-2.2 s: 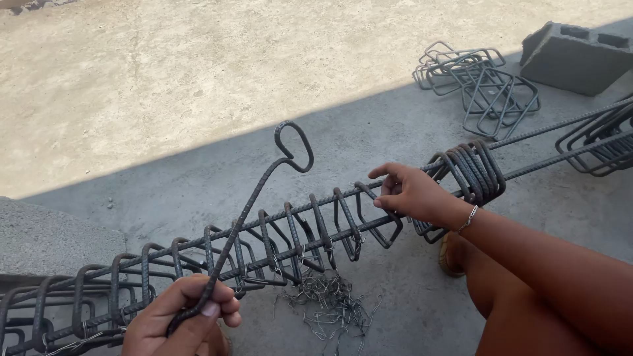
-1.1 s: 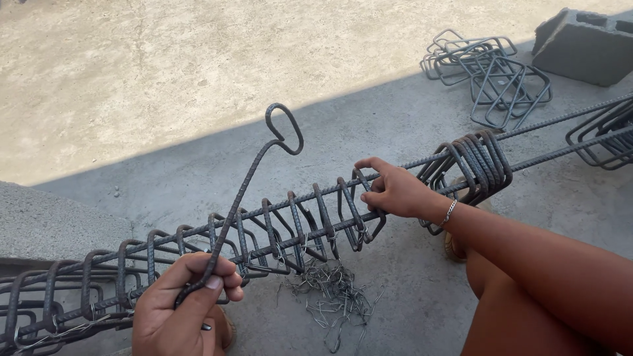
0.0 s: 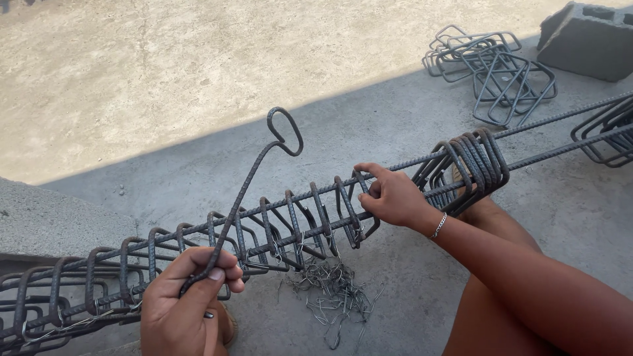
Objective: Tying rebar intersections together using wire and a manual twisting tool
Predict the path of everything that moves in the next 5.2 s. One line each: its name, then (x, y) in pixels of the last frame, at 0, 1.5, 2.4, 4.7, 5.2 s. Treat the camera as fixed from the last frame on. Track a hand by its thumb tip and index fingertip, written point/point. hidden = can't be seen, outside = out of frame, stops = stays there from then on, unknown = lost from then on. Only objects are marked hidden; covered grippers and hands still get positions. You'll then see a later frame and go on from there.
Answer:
bent rebar twisting hook tool: (241, 195) (243, 202) (360, 303) (374, 198) (380, 205)
left hand: (215, 277)/(226, 259) (230, 261)/(241, 246) (315, 338)/(331, 334) unknown
right hand: (366, 196)/(358, 166) (359, 188)/(363, 174) (372, 321)/(349, 299) (390, 252)/(375, 216) (392, 247)/(384, 234)

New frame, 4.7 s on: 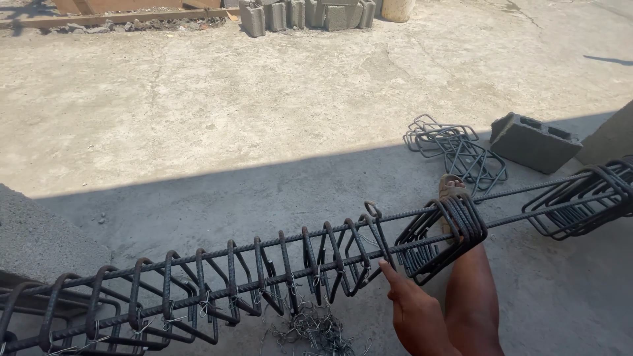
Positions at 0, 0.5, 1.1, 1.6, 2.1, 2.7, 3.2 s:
bent rebar twisting hook tool: (384, 245) (388, 253) (413, 286) (408, 308) (398, 306) (444, 319) (582, 330)
right hand: (397, 299)/(384, 262) (398, 294)/(391, 281) (412, 315)/(419, 289) (412, 335)/(408, 312) (408, 335)/(400, 311) (444, 340)/(428, 329) (519, 300)/(497, 281)

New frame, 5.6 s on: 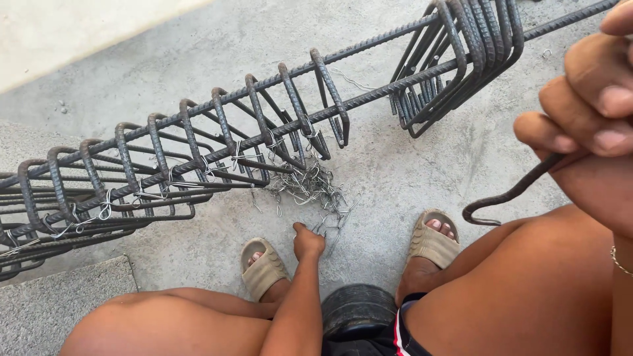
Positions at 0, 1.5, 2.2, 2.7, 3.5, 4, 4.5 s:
bent rebar twisting hook tool: (559, 158) (571, 59) (412, 72) (406, 75) stops
piece of thin tie wire: hidden (309, 205) (319, 176) (318, 156) (318, 157) (325, 198) hidden
left hand: (319, 237)/(304, 228) (314, 204)/(312, 206) (310, 168)/(327, 155) (308, 149)/(319, 143) (298, 160)/(330, 162) (310, 199)/(337, 222) (353, 273)/(350, 284)
right hand: outside/(616, 31) (562, 35)/(513, 3) (410, 72)/(411, 45) (332, 158)/(325, 146) (335, 145)/(313, 141) (339, 174)/(339, 194) (357, 255)/(385, 252)

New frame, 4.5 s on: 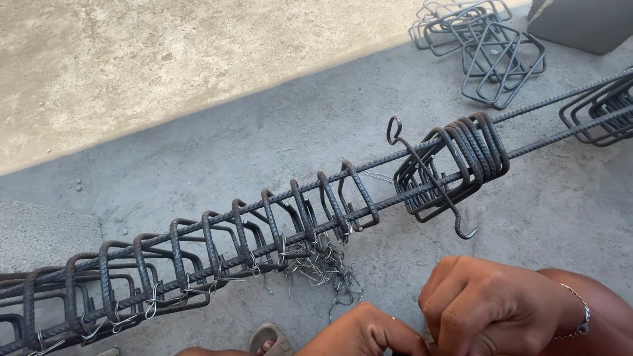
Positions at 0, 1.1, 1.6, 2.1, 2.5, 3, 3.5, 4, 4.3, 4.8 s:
piece of thin tie wire: hidden (377, 289) (364, 289) (366, 303) (368, 268) (378, 274) (382, 271) (385, 271) (390, 269) (382, 268)
left hand: outside (357, 266)/(367, 268) (356, 273)/(355, 254) (362, 285)/(366, 279) (357, 267)/(361, 281) (358, 271)/(365, 284) (371, 271)/(382, 281) (376, 276)/(382, 282) (370, 265)/(391, 282) (366, 285)/(380, 273)
right hand: outside (400, 293)/(399, 296) (379, 274)/(368, 299) (377, 311)/(388, 320) (385, 287)/(375, 272) (398, 286)/(398, 280) (383, 275)/(403, 275) (392, 271)/(404, 279) (402, 277)/(404, 272) (392, 259)/(397, 259)

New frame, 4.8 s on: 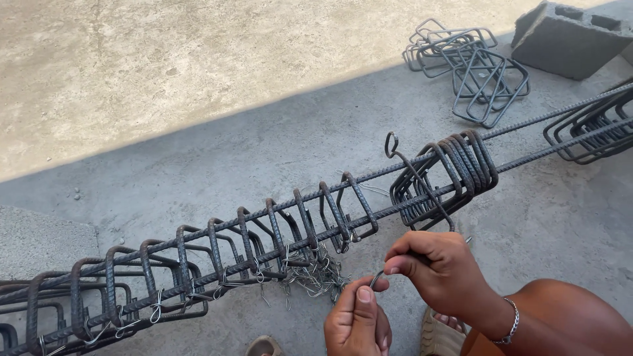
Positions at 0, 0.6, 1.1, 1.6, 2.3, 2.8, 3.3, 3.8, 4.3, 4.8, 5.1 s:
piece of thin tie wire: (379, 276) (386, 262) (396, 268) (393, 263) (385, 287) (377, 278) (368, 284) (371, 282) (366, 273) (370, 284) (401, 334)
left hand: (363, 293)/(376, 282) (369, 290)/(384, 295) (384, 295)/(409, 318) (387, 284)/(398, 311) (367, 297)/(356, 311) (355, 295)/(353, 295) (354, 298)/(339, 304) (343, 302)/(347, 308) (351, 285)/(348, 293) (355, 299)/(351, 299) (394, 348)/(375, 349)
right hand: (388, 266)/(393, 267) (407, 245)/(380, 249) (404, 256)/(393, 269) (397, 250)/(386, 258) (402, 275)/(417, 293) (388, 275)/(414, 282) (379, 287)/(400, 285) (383, 283)/(403, 281) (377, 277)/(366, 266) (386, 290)/(385, 290) (431, 340)/(429, 342)

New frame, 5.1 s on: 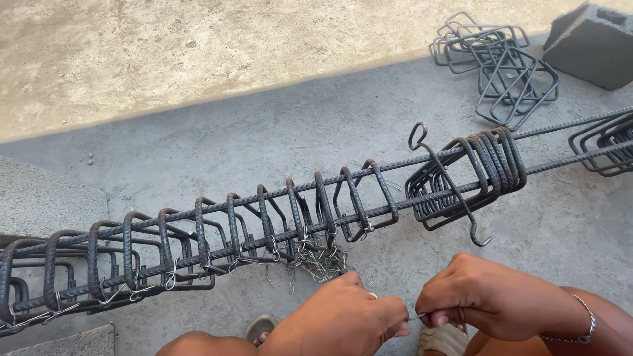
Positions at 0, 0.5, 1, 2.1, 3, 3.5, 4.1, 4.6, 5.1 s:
piece of thin tie wire: (414, 317) (401, 214) (369, 275) (410, 258) (400, 266) (398, 265) (407, 269) (413, 268) (406, 269)
left hand: (405, 331)/(385, 331) (332, 222)/(336, 198) (368, 247)/(385, 261) (403, 270)/(412, 276) (402, 267)/(402, 279) (406, 269)/(401, 284) (407, 278)/(411, 292) (412, 284)/(421, 293) (407, 277)/(418, 288)
right hand: (446, 326)/(444, 327) (422, 238)/(413, 250) (425, 253)/(421, 260) (415, 239)/(422, 267) (402, 264)/(420, 277) (401, 264)/(419, 277) (409, 270)/(421, 289) (406, 260)/(432, 273) (400, 261)/(436, 272)

